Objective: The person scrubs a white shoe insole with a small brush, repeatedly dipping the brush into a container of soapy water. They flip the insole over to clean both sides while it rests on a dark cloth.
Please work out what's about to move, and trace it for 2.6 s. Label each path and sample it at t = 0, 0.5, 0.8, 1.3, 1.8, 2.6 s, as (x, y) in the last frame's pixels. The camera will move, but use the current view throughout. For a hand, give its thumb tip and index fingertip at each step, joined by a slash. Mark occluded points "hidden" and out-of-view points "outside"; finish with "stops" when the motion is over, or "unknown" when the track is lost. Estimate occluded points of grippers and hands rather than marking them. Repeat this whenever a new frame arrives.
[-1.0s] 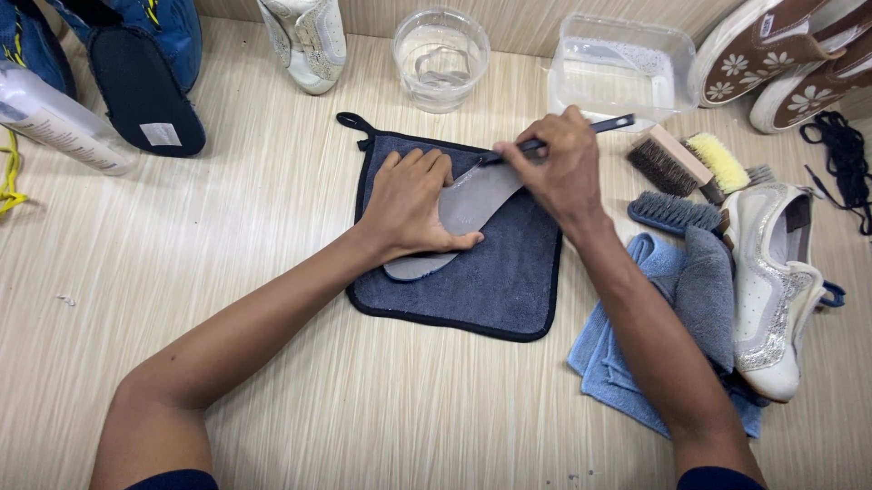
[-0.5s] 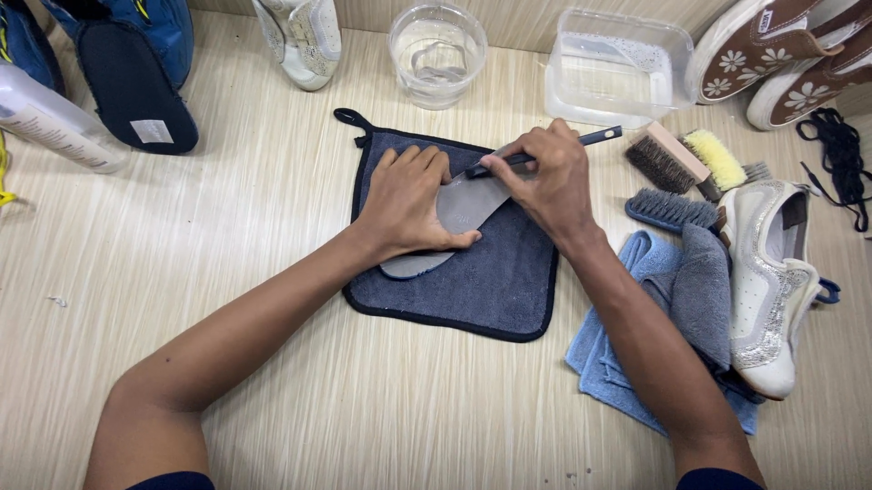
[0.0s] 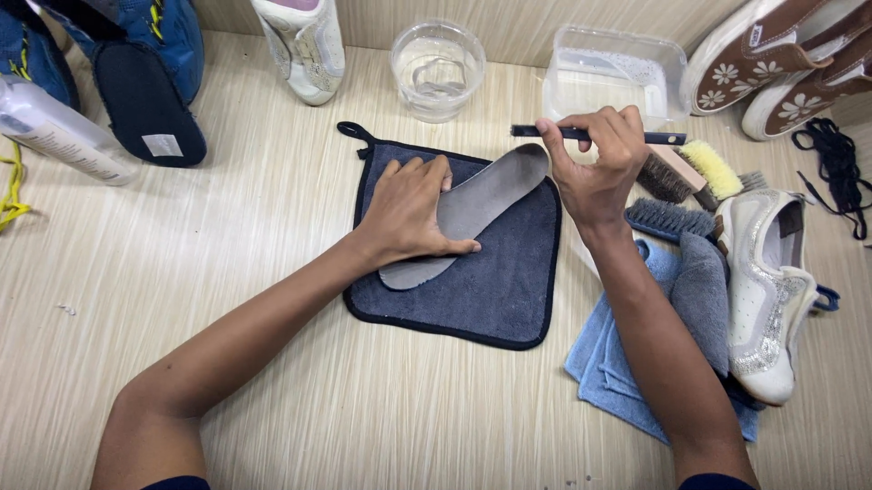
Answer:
gray shoe insole: (467, 212) (452, 207) (446, 185) (438, 175) (445, 188) (447, 190)
small black brush: (597, 135) (631, 93) (610, 148) (575, 177) (583, 183) (583, 183)
light blue cloth: (624, 347) (624, 347) (624, 347) (624, 347) (626, 342) (614, 327)
crumpled gray cloth: (700, 299) (700, 299) (700, 299) (700, 299) (700, 299) (657, 309)
left hand: (480, 253)/(442, 192) (452, 179)/(459, 173) (436, 159)/(452, 160) (423, 160)/(441, 138) (440, 171)/(458, 156) (443, 173)/(464, 159)
right hand: (540, 115)/(558, 129) (649, 99)/(634, 91) (585, 119)/(592, 157) (576, 184)/(585, 188) (638, 257)/(622, 257) (606, 214)/(600, 210)

